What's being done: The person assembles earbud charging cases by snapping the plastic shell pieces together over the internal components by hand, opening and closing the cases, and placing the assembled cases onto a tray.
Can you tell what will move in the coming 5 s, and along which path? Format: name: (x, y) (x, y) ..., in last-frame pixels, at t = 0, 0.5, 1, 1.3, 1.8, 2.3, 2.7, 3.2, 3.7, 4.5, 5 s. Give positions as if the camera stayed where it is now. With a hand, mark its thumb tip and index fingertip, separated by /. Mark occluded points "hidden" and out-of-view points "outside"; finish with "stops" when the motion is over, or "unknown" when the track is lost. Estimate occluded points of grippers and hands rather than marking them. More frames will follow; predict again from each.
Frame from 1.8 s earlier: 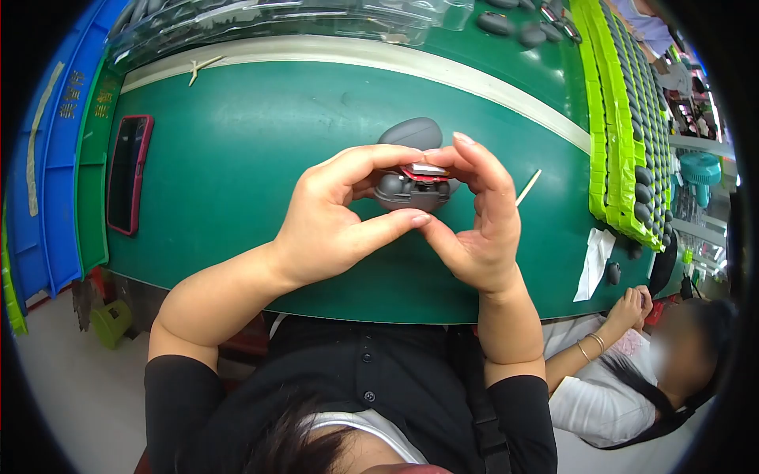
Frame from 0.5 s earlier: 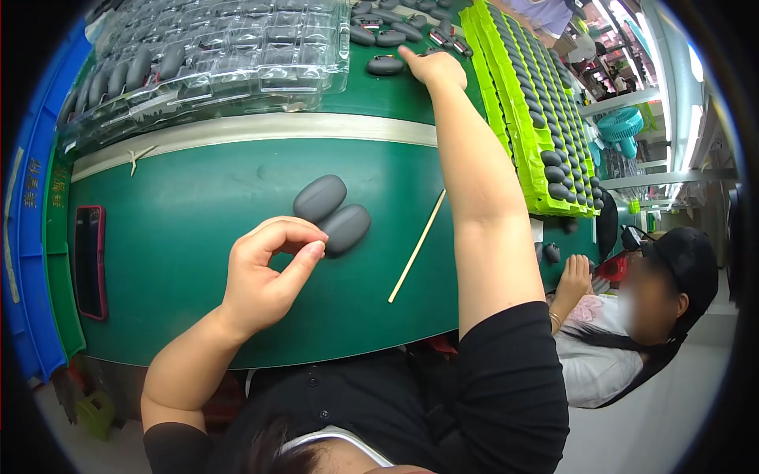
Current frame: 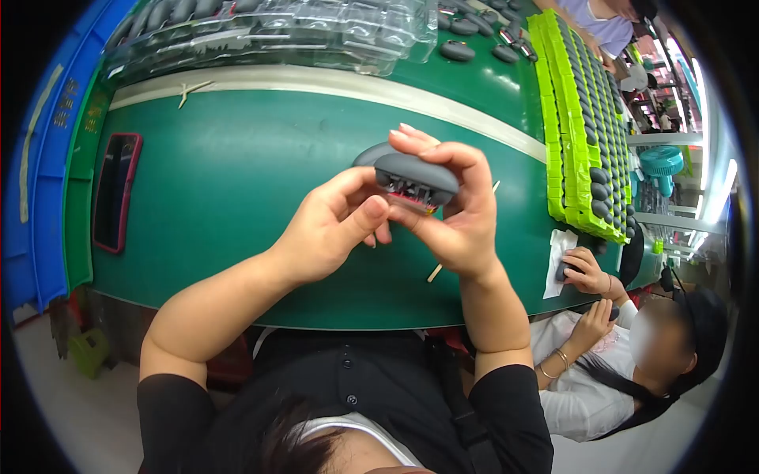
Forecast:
gray earbud case inner assembly with lid: (415, 181) (396, 198) (409, 210) (410, 208) (397, 193) (395, 200) (392, 200) (391, 203) (389, 212) (386, 223) (387, 227)
left hand: (389, 211)/(397, 188) (386, 221)/(390, 187) (389, 235)/(399, 198) (392, 246)/(400, 211) (386, 216)/(387, 198) (389, 229)/(391, 170) (389, 221)/(392, 169) (390, 227)/(396, 173) (389, 233)/(402, 184) (385, 242)/(400, 194) (385, 246)/(401, 201)
right hand: (391, 208)/(424, 150) (410, 215)/(417, 180) (483, 192)/(431, 178) (487, 186)/(428, 180) (461, 189)/(427, 175) (395, 226)/(423, 162) (393, 229)/(425, 159) (420, 204)/(418, 183) (427, 213)/(418, 198) (420, 219)/(414, 206) (422, 226)/(415, 212)

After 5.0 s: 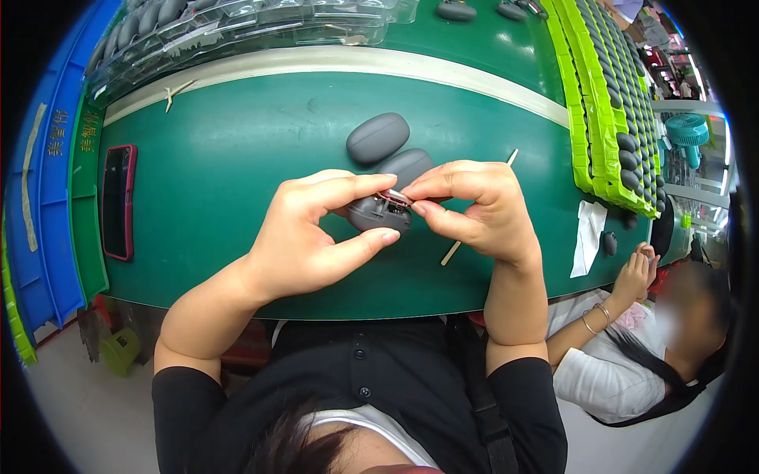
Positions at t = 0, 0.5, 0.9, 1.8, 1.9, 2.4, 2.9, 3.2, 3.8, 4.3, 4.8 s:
gray earbud case inner assembly with lid: (381, 212) (386, 204) (358, 173) (357, 161) (354, 159) (368, 167) (369, 165) (372, 174) (371, 174) (378, 183) (373, 183)
gray earbud case bottom shell: hidden hidden hidden (578, 85) (500, 104) (447, 149) (416, 173) (407, 176) (408, 173) (418, 180) (418, 178)
left hand: (381, 234)/(394, 181) (381, 215)/(391, 170) (348, 166)/(366, 123) (349, 154)/(349, 107) (348, 158)/(345, 104) (365, 172)/(363, 126) (365, 176)/(364, 130) (374, 188)/(371, 138) (370, 198)/(369, 138) (374, 209)/(380, 146) (372, 209)/(373, 147)
right hand: (424, 208)/(413, 192) (429, 204)/(428, 191) (610, 69)/(611, 60) (578, 105)/(575, 62) (519, 140)/(514, 71) (455, 164)/(443, 117) (424, 182)/(412, 135) (413, 186)/(403, 139) (407, 200)/(400, 141) (417, 212)/(412, 149) (412, 211)/(408, 149)

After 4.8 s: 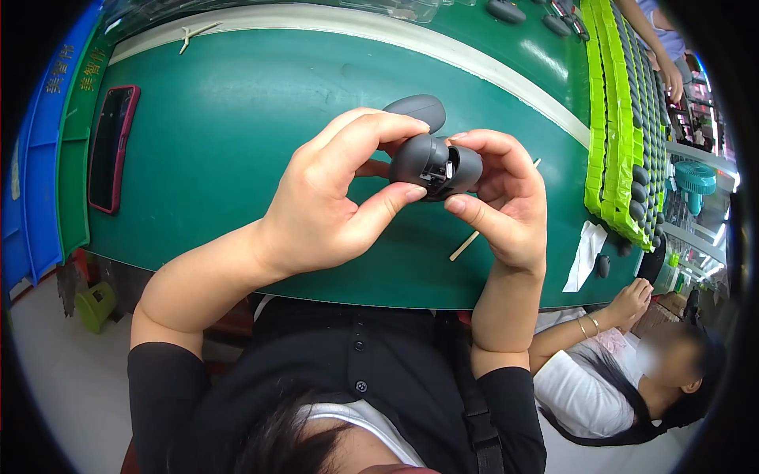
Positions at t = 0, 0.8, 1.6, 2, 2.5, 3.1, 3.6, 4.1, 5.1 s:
gray earbud case inner assembly with lid: (417, 165) (399, 142) (403, 153) (403, 155) (399, 150) (396, 146) (399, 135) (410, 148) (428, 156)
gray earbud case bottom shell: (463, 169) (479, 179) (484, 180) (481, 179) (481, 186) (500, 173) (465, 158) (447, 169) (439, 181)
left hand: (408, 192)/(428, 127) (405, 163)/(388, 115) (408, 177)/(392, 121) (410, 183)/(395, 123) (409, 171)/(393, 122) (398, 142)/(391, 117) (399, 140)/(393, 100) (415, 168)/(411, 121) (418, 206)/(428, 131)
right hand: (450, 203)/(457, 137) (431, 177)/(458, 161) (437, 183)/(460, 165) (436, 182)/(459, 164) (434, 180)/(458, 171) (447, 167)/(477, 153) (477, 166)/(461, 115) (454, 179)/(443, 129) (436, 195)/(453, 112)

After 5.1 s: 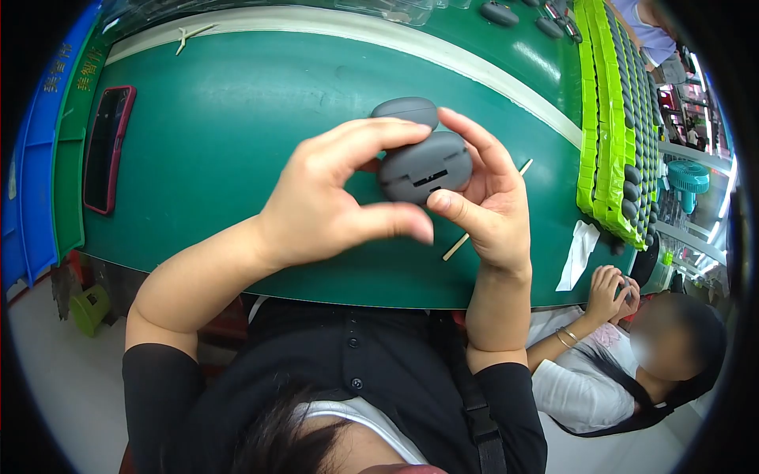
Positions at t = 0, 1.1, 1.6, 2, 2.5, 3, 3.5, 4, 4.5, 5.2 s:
gray earbud case inner assembly with lid: (421, 156) (433, 165) (499, 181) (502, 200) (427, 154) (422, 134) (423, 133) (423, 139) (450, 176) (641, 165)
gray earbud case bottom shell: (432, 181) (429, 193) (503, 203) (499, 223) (419, 176) (415, 169) (418, 168) (421, 168) (442, 191) (640, 168)
left hand: (411, 206)/(422, 132) (404, 217)/(428, 139) (401, 238)/(448, 150) (425, 229)/(430, 194) (410, 194)/(396, 95) (403, 180)/(387, 126) (399, 164)/(380, 85) (406, 168)/(412, 104) (412, 200)/(440, 127) (408, 184)/(424, 174)
right hand: (429, 195)/(445, 113) (427, 228)/(485, 118) (587, 191)/(463, 160) (548, 169)/(493, 186) (456, 169)/(453, 138) (418, 199)/(465, 162) (445, 206)/(509, 132) (414, 196)/(438, 122) (422, 217)/(454, 134) (639, 163)/(629, 152)

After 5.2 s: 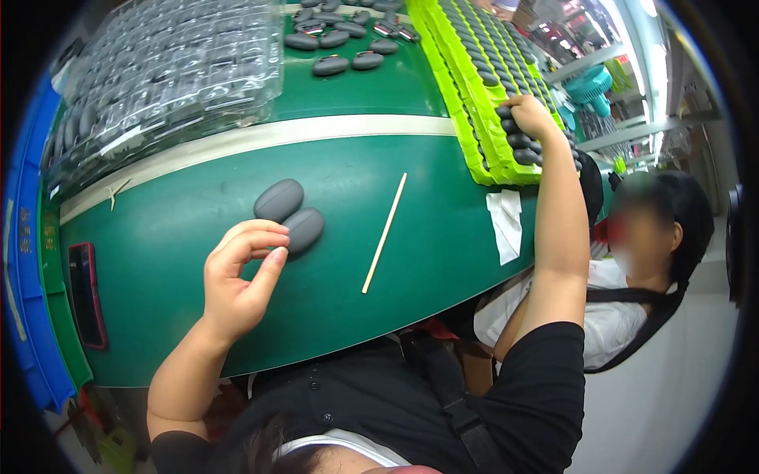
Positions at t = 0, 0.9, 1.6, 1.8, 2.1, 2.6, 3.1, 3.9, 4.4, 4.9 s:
gray earbud case inner assembly with lid: (331, 65) (292, 196) (295, 237) (298, 243) (302, 243) (297, 236) (275, 241) (270, 238) (268, 222) (271, 226)
gray earbud case bottom shell: hidden hidden hidden hidden hidden hidden hidden hidden (493, 75) (384, 100)
left hand: (278, 253)/(285, 241) (274, 249)/(273, 222) (290, 261)/(293, 237) (289, 269)/(294, 240) (295, 279)/(301, 256) (287, 262)/(293, 244) (281, 259)/(260, 200) (272, 249)/(261, 202) (257, 226)/(256, 192) (254, 231)/(256, 197)
right hand: (513, 109)/(501, 106) (293, 182)/(280, 178) (311, 219)/(293, 200) (323, 215)/(299, 212) (327, 205)/(311, 224) (325, 201)/(300, 222) (294, 259)/(280, 211) (503, 74)/(502, 59) (495, 81)/(494, 66) (394, 108)/(381, 84)

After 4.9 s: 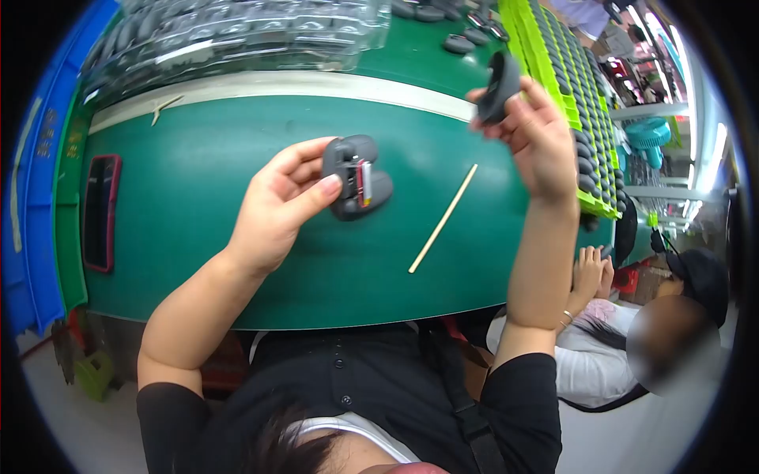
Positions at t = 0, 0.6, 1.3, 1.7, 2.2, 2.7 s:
gray earbud case bottom shell: (498, 88) (383, 177) (373, 190) (371, 188) (369, 197) (362, 200)
left hand: (333, 178)/(338, 143) (330, 171)/(333, 141) (348, 199)/(346, 159) (348, 208)/(342, 158) (347, 205)/(356, 157) (357, 227)/(355, 153)
right hand: (509, 99)/(495, 72) (393, 184)/(394, 138) (379, 195)/(374, 153) (372, 201)/(376, 144) (369, 210)/(376, 145) (368, 220)/(375, 148)

